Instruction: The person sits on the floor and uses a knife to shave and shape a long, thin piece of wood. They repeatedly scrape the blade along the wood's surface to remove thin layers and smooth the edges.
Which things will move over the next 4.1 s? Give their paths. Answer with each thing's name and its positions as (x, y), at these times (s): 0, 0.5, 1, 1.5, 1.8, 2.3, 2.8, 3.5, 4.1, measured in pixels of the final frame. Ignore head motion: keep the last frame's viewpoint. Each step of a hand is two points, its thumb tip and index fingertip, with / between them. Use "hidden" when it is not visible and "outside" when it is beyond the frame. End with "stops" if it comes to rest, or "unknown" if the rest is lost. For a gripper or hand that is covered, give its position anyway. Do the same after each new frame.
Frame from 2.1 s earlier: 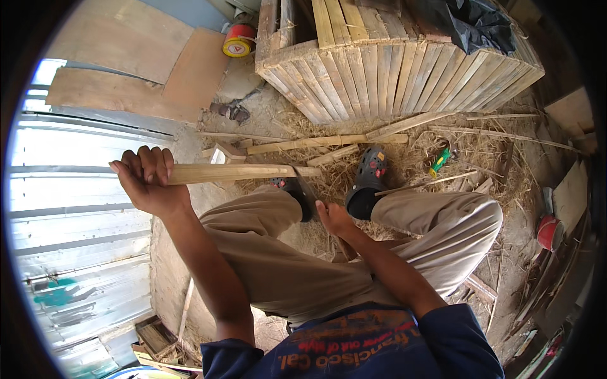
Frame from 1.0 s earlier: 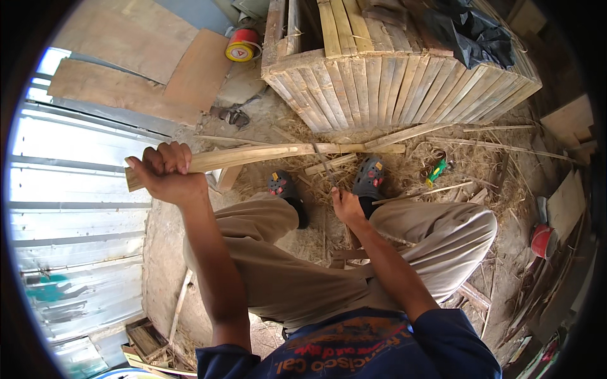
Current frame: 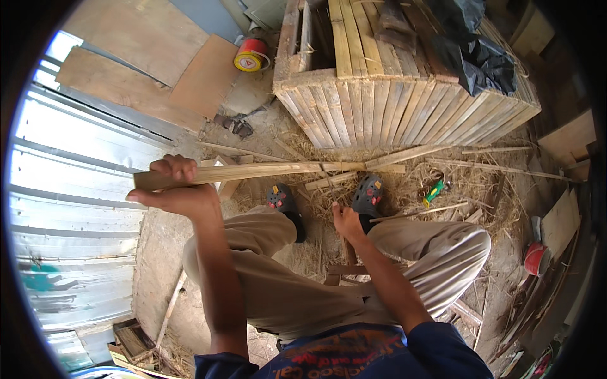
long thin bamboo slat: (251, 171) (251, 167) (250, 158) (225, 168) (232, 187) (235, 174) (252, 168) (268, 116) (253, 128)
machete with wooden handle: (333, 191) (309, 189) (324, 196) (349, 195) (355, 179) (343, 169) (350, 167) (398, 153) (437, 144)
left hand: (125, 205)/(165, 171) (161, 186)/(202, 164) (156, 168)/(194, 154) (114, 176)/(130, 158) (131, 172)/(146, 153) (160, 158)/(174, 133) (203, 144)/(229, 138) (287, 146)/(304, 150) (248, 81)/(269, 73)
right hand: (332, 202)/(336, 216) (311, 207)/(307, 211) (325, 208)/(326, 216) (339, 198)/(342, 207) (340, 197)/(349, 188) (339, 207)/(333, 193) (355, 195)/(335, 186) (385, 195)/(408, 162) (411, 183)/(444, 158)

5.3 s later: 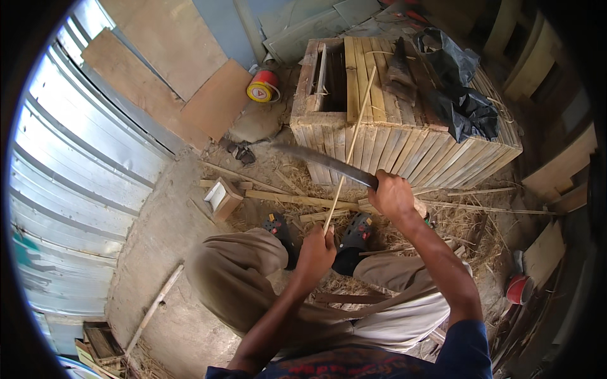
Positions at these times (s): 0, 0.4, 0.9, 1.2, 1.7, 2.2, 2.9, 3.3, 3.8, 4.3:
machete with wooden handle: (349, 171) (346, 195) (378, 139) (385, 140) (399, 102) (390, 112) (387, 156) (371, 205) (392, 160) (401, 109)
left hand: (331, 229)/(324, 237) (333, 228)/(325, 235) (334, 228)/(327, 235) (333, 227)/(325, 233) (333, 227)/(326, 232) (337, 221)/(339, 231) (339, 215)/(339, 230) (337, 218)/(339, 232) (337, 222)/(335, 233) (334, 223)/(335, 238)
right hand: (368, 200)/(374, 190) (375, 195)/(378, 187) (400, 165)/(407, 163) (406, 170)/(414, 169) (413, 130)/(425, 130) (421, 147)/(427, 130) (400, 177)/(410, 171) (399, 200)/(413, 194) (410, 177)/(423, 178) (414, 141)/(428, 138)

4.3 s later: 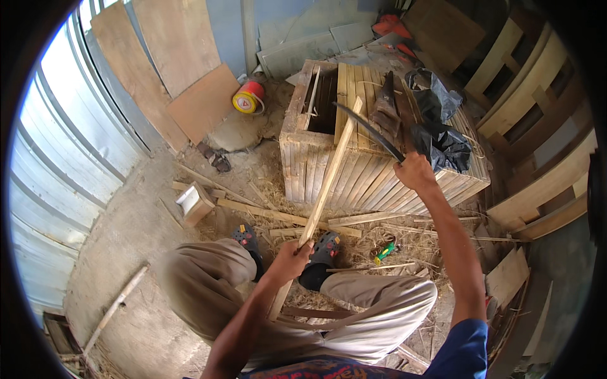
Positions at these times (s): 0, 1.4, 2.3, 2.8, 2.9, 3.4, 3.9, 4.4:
long thin bamboo slat: (321, 201) (241, 215) (230, 224) (231, 226) (230, 227) (232, 226) (241, 235) (239, 232)
machete with wooden handle: (382, 141) (314, 251) (250, 261) (266, 263) (269, 268) (275, 262) (217, 237) (276, 261)
left hand: (310, 241)/(309, 255) (153, 173)/(188, 174) (136, 207)/(166, 209) (130, 207)/(159, 211) (128, 205)/(157, 212) (129, 204)/(169, 201) (147, 244)/(175, 230) (141, 232)/(164, 219)
right hand: (390, 171)/(403, 169) (318, 274)/(323, 280) (265, 270)/(268, 289) (275, 274)/(283, 295) (276, 272)/(284, 292) (284, 272)/(290, 288) (252, 267)/(244, 280) (274, 265)/(278, 286)

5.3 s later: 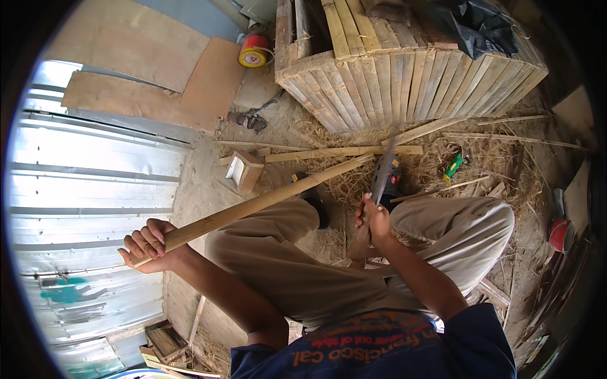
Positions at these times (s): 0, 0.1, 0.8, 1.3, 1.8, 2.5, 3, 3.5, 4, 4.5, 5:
long thin bamboo slat: (258, 203) (264, 204) (355, 182) (412, 162) (301, 144) (222, 175) (232, 195) (240, 194) (247, 193) (249, 190) (241, 203)
machete with wooden handle: (381, 180) (403, 182) (485, 180) (557, 154) (408, 109) (373, 191) (292, 204) (288, 217) (333, 206) (344, 206) (288, 213)
left hand: (118, 249)/(141, 257) (122, 246)/(144, 254) (182, 204)/(182, 193) (270, 151)/(273, 145) (319, 159)/(323, 157) (151, 168)/(180, 161) (151, 219)/(194, 205) (150, 226)/(187, 204) (146, 222)/(182, 203) (141, 217)/(180, 199) (128, 216)/(155, 217)
right hand: (369, 191)/(362, 206) (387, 186)/(377, 194) (473, 164)/(467, 165) (532, 136)/(524, 127) (390, 150)/(388, 151) (373, 204)/(379, 218) (314, 227)/(319, 240) (305, 237)/(315, 252) (340, 216)/(347, 242) (352, 216)/(364, 238) (309, 234)/(323, 248)

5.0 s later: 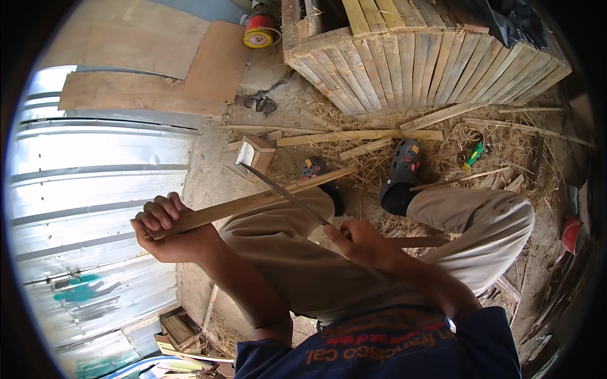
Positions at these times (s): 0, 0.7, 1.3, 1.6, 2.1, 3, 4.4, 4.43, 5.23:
long thin bamboo slat: (251, 203) (248, 216) (261, 208) (262, 212) (248, 196) (261, 194) (256, 206) stops
machete with wooden handle: (303, 207) (319, 204) (310, 215) (322, 206) (348, 197) (384, 205) (376, 214) (376, 214) (369, 226)
left hand: (128, 228)/(157, 226) (150, 248)/(174, 258) (165, 254)/(179, 252) (176, 268)/(184, 261) (134, 233)/(170, 216) (138, 220)/(172, 217) (146, 239)/(186, 234) (146, 238)/(186, 233) (147, 233)/(188, 229)
right hand: (326, 230)/(340, 243) (325, 222)/(333, 239) (325, 231)/(337, 249) (323, 221)/(331, 240) (361, 214)/(367, 229) (392, 215)/(391, 217) (389, 225)/(383, 210) (389, 226)/(383, 211) (387, 239)/(380, 219)

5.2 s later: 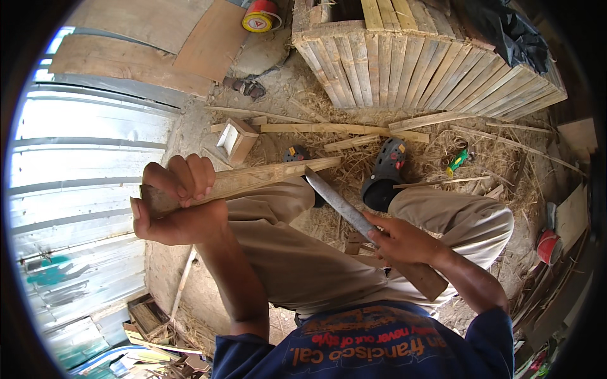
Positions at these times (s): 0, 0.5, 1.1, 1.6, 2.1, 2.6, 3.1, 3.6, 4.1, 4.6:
long thin bamboo slat: (247, 179) (245, 181) (254, 183) (248, 181) (247, 180) (248, 175) (249, 177) (246, 180) (248, 183) (234, 187)
machete with wooden handle: (355, 217) (354, 212) (359, 214) (365, 210) (361, 215) (350, 220) (340, 216) (344, 218) (359, 213) (340, 212)
left hand: (126, 202)/(173, 200) (125, 202)/(170, 204) (131, 210)/(181, 206) (128, 209)/(172, 206) (127, 207)/(175, 205) (124, 201)/(169, 199) (126, 198)/(172, 199) (125, 200)/(170, 202) (128, 203)/(170, 206) (128, 201)/(147, 199)
right hand: (373, 231)/(365, 211) (371, 232)/(364, 213) (377, 231)/(371, 211) (375, 225)/(369, 207) (379, 231)/(374, 212) (377, 237)/(371, 219) (369, 243)/(362, 220) (365, 246)/(359, 223) (371, 238)/(368, 212) (354, 251)/(356, 212)

